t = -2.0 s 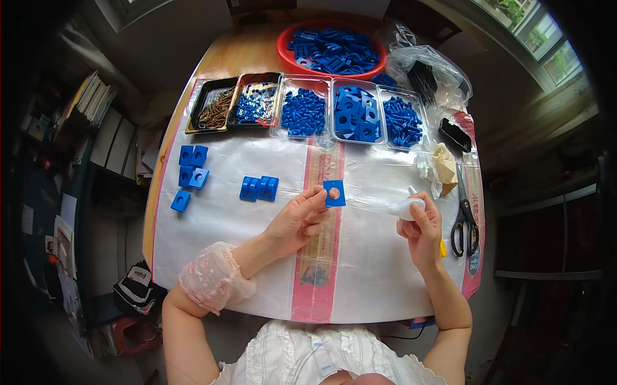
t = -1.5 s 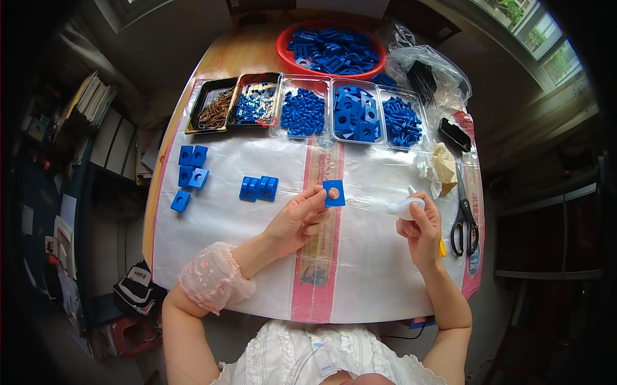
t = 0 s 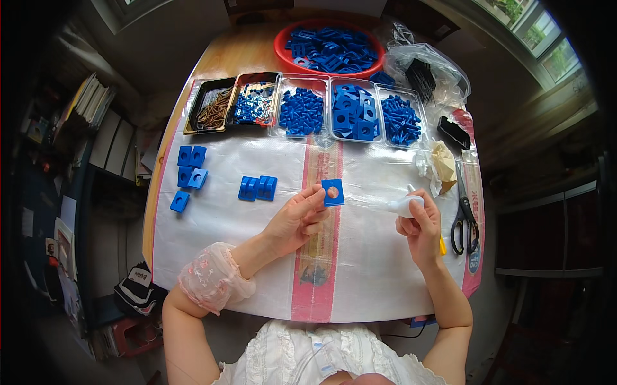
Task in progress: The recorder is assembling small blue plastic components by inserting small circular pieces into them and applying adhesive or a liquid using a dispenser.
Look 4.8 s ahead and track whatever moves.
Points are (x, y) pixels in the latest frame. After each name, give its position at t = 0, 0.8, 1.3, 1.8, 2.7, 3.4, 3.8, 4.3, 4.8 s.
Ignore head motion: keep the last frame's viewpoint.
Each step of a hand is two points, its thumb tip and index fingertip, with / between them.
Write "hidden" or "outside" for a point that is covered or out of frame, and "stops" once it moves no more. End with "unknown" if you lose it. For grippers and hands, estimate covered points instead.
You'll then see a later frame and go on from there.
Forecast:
white glue bottle with thin nozzle: (408, 206) (407, 207) (407, 207) hidden hidden (433, 187) (436, 183) (445, 184) (444, 179)

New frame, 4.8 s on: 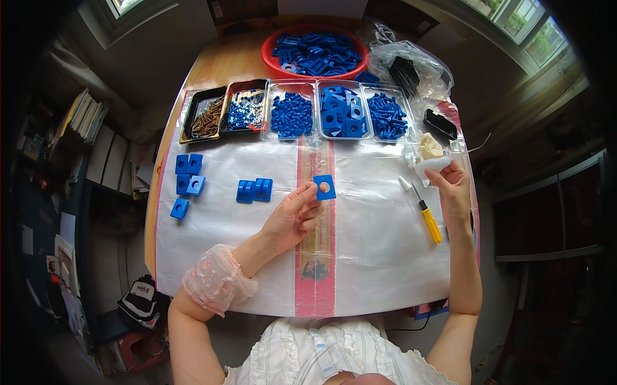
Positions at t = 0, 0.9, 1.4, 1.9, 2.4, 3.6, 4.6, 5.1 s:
blue square plate with round hole: (324, 187) (324, 187) (325, 187) (329, 193) (328, 193) (333, 196) (341, 219) (340, 222)
white glue bottle with thin nozzle: (432, 167) (386, 161) stops
left hand: (314, 185)/(325, 188) (314, 186)/(324, 189) (315, 184)/(325, 189) (318, 189)/(329, 195) (312, 187)/(326, 199) (319, 193)/(332, 203) (334, 215)/(346, 219) (329, 215)/(346, 222)
right hand: (427, 170)/(429, 158) (383, 167)/(395, 162) (386, 169)/(393, 153) (364, 225)/(369, 198) (330, 221)/(325, 175) (335, 218)/(326, 177) (352, 231)/(350, 207) (351, 233)/(351, 208)

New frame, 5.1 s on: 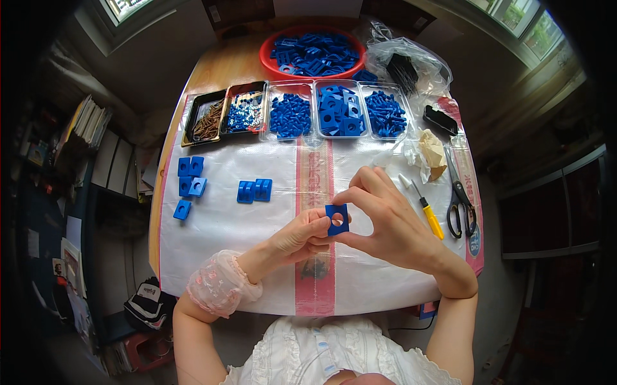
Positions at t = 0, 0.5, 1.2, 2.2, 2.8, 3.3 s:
blue square plate with round hole: (337, 219) (369, 194) (358, 204) (364, 201) (326, 248) (343, 222)
blue ridged plastic piece: (262, 190) (262, 190) (273, 189) (336, 207) stops
left hand: (326, 213)/(345, 220) (299, 198)/(296, 191) (274, 194)/(260, 188) (327, 201)/(341, 202) (320, 201)/(340, 207) (322, 199)/(341, 205)
right hand: (348, 230)/(347, 206) (373, 212)/(376, 184) (364, 218)/(366, 192) (371, 217)/(373, 189) (344, 256)/(341, 241) (350, 236)/(350, 211)

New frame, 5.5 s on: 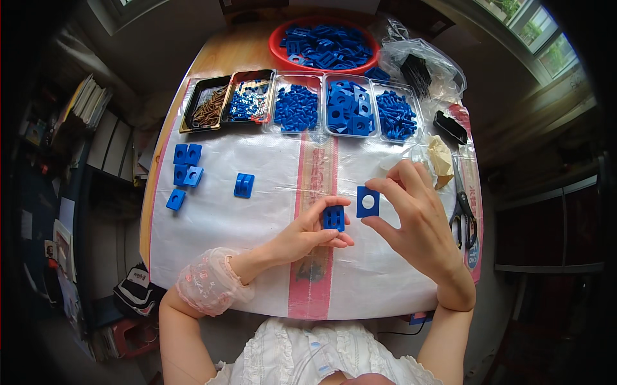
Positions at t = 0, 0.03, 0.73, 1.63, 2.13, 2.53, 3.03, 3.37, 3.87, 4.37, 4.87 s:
blue square plate with round hole: (368, 202) (368, 202) (366, 204) (365, 204) (363, 204) (351, 212) (345, 218) stops
blue ridged plastic piece: (334, 218) (333, 219) (326, 218) (332, 213) (336, 206) (337, 213) (338, 219) stops
left hand: (339, 232)/(349, 204) (339, 232)/(350, 204) (339, 218)/(346, 212) (321, 197)/(346, 198) (326, 202)/(345, 195) (330, 211)/(346, 205) (331, 218)/(348, 209) (331, 220)/(348, 211) stops
right hand: (374, 219)/(376, 188) (374, 220)/(376, 188) (373, 221)/(376, 192) (370, 222)/(372, 191) (369, 221)/(373, 195) (356, 229)/(359, 204) (354, 233)/(353, 209) stops

